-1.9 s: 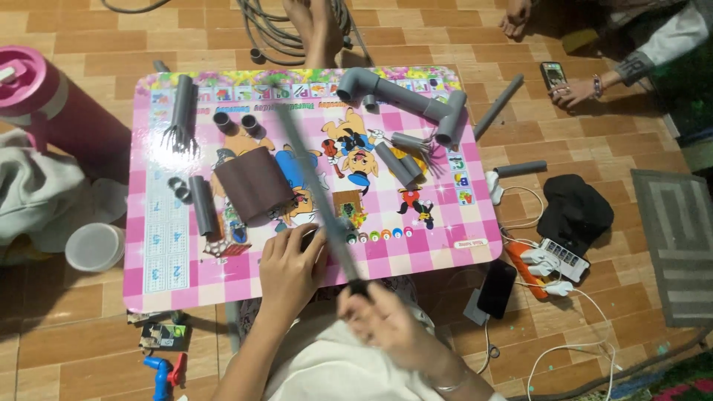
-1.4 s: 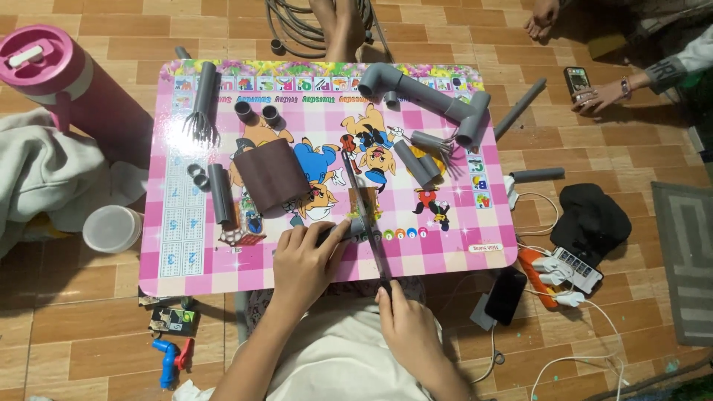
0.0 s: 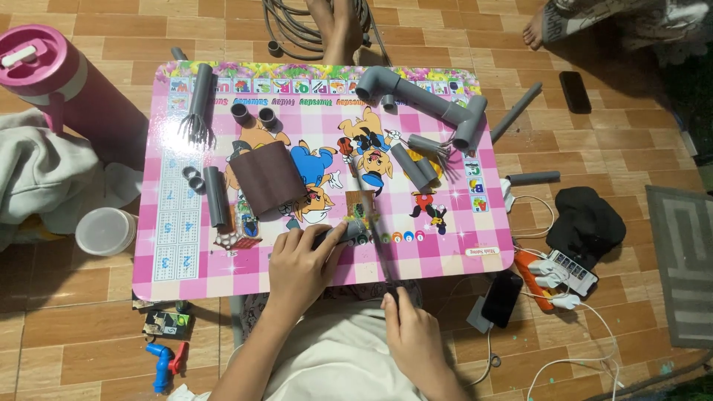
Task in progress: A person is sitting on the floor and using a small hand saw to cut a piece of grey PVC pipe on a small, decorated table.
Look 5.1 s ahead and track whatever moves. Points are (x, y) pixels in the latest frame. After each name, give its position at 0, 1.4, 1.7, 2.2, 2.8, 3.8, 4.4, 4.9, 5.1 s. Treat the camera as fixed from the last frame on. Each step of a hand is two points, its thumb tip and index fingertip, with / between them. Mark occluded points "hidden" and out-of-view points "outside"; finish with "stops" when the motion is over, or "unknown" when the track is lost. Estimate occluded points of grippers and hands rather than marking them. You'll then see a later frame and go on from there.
small dark hacksaw: (373, 232) (366, 237) (359, 219) (364, 240) (362, 236) (363, 236) (356, 225) (354, 221) (360, 234)
right hand: (389, 302)/(385, 306) (385, 310)/(390, 307) (373, 281)/(380, 285) (382, 314)/(387, 312) (378, 300)/(383, 304) (379, 310)/(386, 313) (372, 297)/(379, 296) (369, 284)/(376, 289) (377, 304)/(384, 302)

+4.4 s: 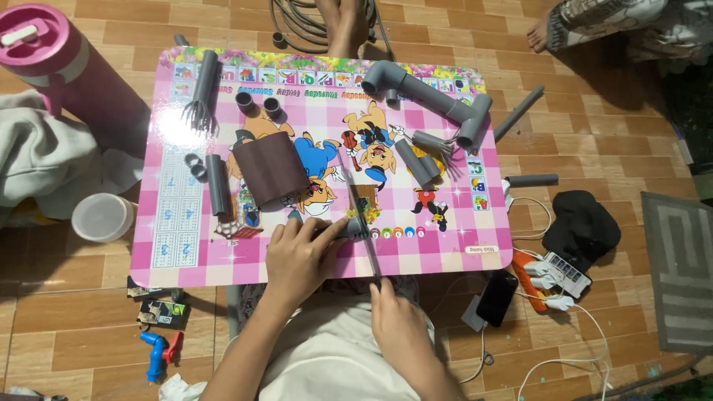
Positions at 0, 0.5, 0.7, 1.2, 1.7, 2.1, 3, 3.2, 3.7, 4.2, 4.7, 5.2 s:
small dark hacksaw: (361, 222) (359, 217) (365, 230) (366, 212) (367, 215) (367, 231) (371, 209) (375, 223) (371, 218) (371, 220) (371, 218) (375, 212)
short grey PVC pipe: (329, 229) (331, 230) (332, 228) (335, 241) (333, 236) (328, 228) (338, 246) (337, 242) (338, 250) (338, 245) stops
left hand: (337, 238)/(342, 215) (339, 239)/(344, 215) (338, 237)/(342, 215) (344, 249)/(353, 225) (342, 247)/(352, 224) (339, 234)/(344, 211) (348, 259)/(356, 233) (348, 250)/(355, 227) (349, 259)/(356, 235) (341, 254)/(354, 229) (342, 252)/(355, 231) (344, 257)/(359, 232)
right hand: (374, 293)/(381, 293) (372, 281)/(378, 286) (379, 301)/(385, 299) (372, 275)/(378, 282) (376, 291)/(381, 295) (381, 307)/(388, 306) (377, 284)/(382, 287) (377, 292)/(387, 290) (378, 292)/(386, 291) (379, 293)/(387, 295) (380, 290)/(387, 294) (383, 284)/(388, 289)

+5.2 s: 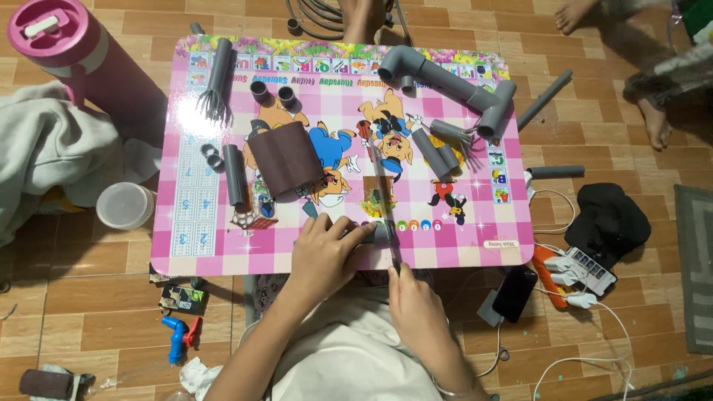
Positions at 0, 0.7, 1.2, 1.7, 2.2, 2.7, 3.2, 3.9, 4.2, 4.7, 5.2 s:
left hand: (354, 248)/(370, 224) (367, 248)/(372, 221) (370, 251)/(379, 230) (368, 248)/(380, 225) (368, 250)/(377, 225) (368, 248)/(374, 224) (369, 254)/(376, 225) (341, 255)/(351, 258) (332, 255)/(342, 262) (325, 252)/(336, 260) (328, 255)/(335, 266)
right hand: (392, 276)/(397, 282) (392, 278)/(398, 291) (387, 279)/(381, 294) (392, 287)/(387, 286) (390, 281)/(388, 286) (389, 280)/(388, 288) (387, 279)/(388, 284) (383, 270)/(389, 279) stops

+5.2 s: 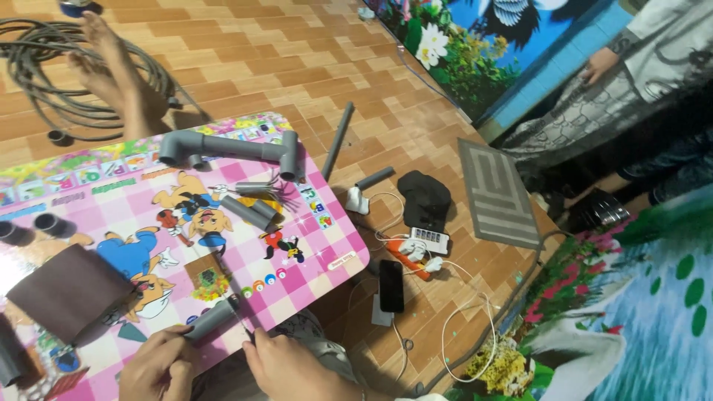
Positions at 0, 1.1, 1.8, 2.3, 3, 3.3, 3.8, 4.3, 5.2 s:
small dark hacksaw: (230, 290) (227, 291) (221, 294) (215, 287) (211, 290) (222, 295) (206, 293) (210, 289) (218, 301)
short grey PVC pipe: (198, 330) (198, 327) (195, 329) (194, 326) (191, 324) (195, 326) (185, 327) (187, 325) (163, 335)
left hand: (178, 368)/(192, 375) (175, 349)/(186, 366) (195, 338)/(194, 321) (195, 336)/(192, 318) (192, 338)/(185, 321) (200, 335)/(194, 317) (189, 337)/(182, 316) (190, 334)/(182, 318) (177, 332)/(169, 319)
right hand: (246, 350)/(260, 351) (243, 348)/(256, 351) (243, 350)/(255, 353) (242, 346)/(256, 344) (242, 349)/(255, 349) (251, 355)/(265, 357) (242, 348)/(252, 345) (239, 354)/(254, 346) (265, 373)/(272, 367)

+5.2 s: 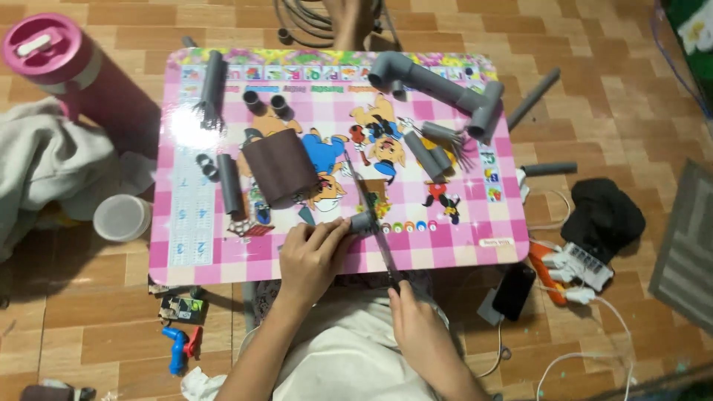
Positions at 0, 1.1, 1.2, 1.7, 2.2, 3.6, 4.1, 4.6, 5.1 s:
small dark hacksaw: (372, 221) (378, 230) (378, 230) (378, 229) (369, 200) (380, 202) (381, 226) (379, 215) (373, 201)
short grey PVC pipe: (336, 228) (333, 231) (334, 230) (335, 231) (335, 234) (343, 242) (341, 242) (341, 235) (339, 232)
left hand: (346, 231)/(345, 218) (346, 230)/(349, 214) (347, 230)/(349, 214) (348, 230)/(350, 208) (346, 238)/(354, 215) (353, 247)/(364, 222) (350, 248)/(358, 222) (351, 241)/(358, 219) (351, 241)/(356, 217)
right hand: (392, 300)/(398, 298) (399, 308)/(400, 312) (400, 309)/(401, 313) (395, 305)/(399, 304) (384, 274)/(389, 273) (390, 275)/(388, 276) (393, 295)/(397, 290) (389, 291)/(389, 289) (383, 275)/(385, 274)

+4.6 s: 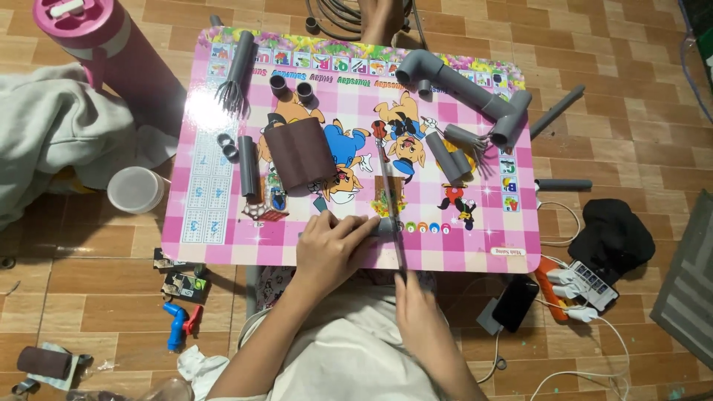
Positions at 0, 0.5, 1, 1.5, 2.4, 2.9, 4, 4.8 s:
small dark hacksaw: (393, 212) (389, 197) (390, 205) (388, 204) (388, 210) (385, 212) (383, 188) (398, 204)
short grey PVC pipe: (355, 228) (354, 225) (352, 231) (350, 229) (351, 220) (346, 209) (351, 211) (362, 232)
left hand: (364, 235)/(373, 214) (364, 236)/(372, 211) (366, 240)/(374, 218) (361, 230)/(368, 211) (365, 223)/(366, 206) (364, 214)/(358, 197) (362, 214)/(369, 202) (365, 242)/(381, 218)
right hand: (399, 289)/(399, 287) (393, 272)/(395, 271) (396, 282)/(400, 282) (392, 281)/(394, 281) (395, 275)/(396, 276) (395, 286)/(397, 293) (396, 250)/(405, 277) (399, 282)/(407, 275)

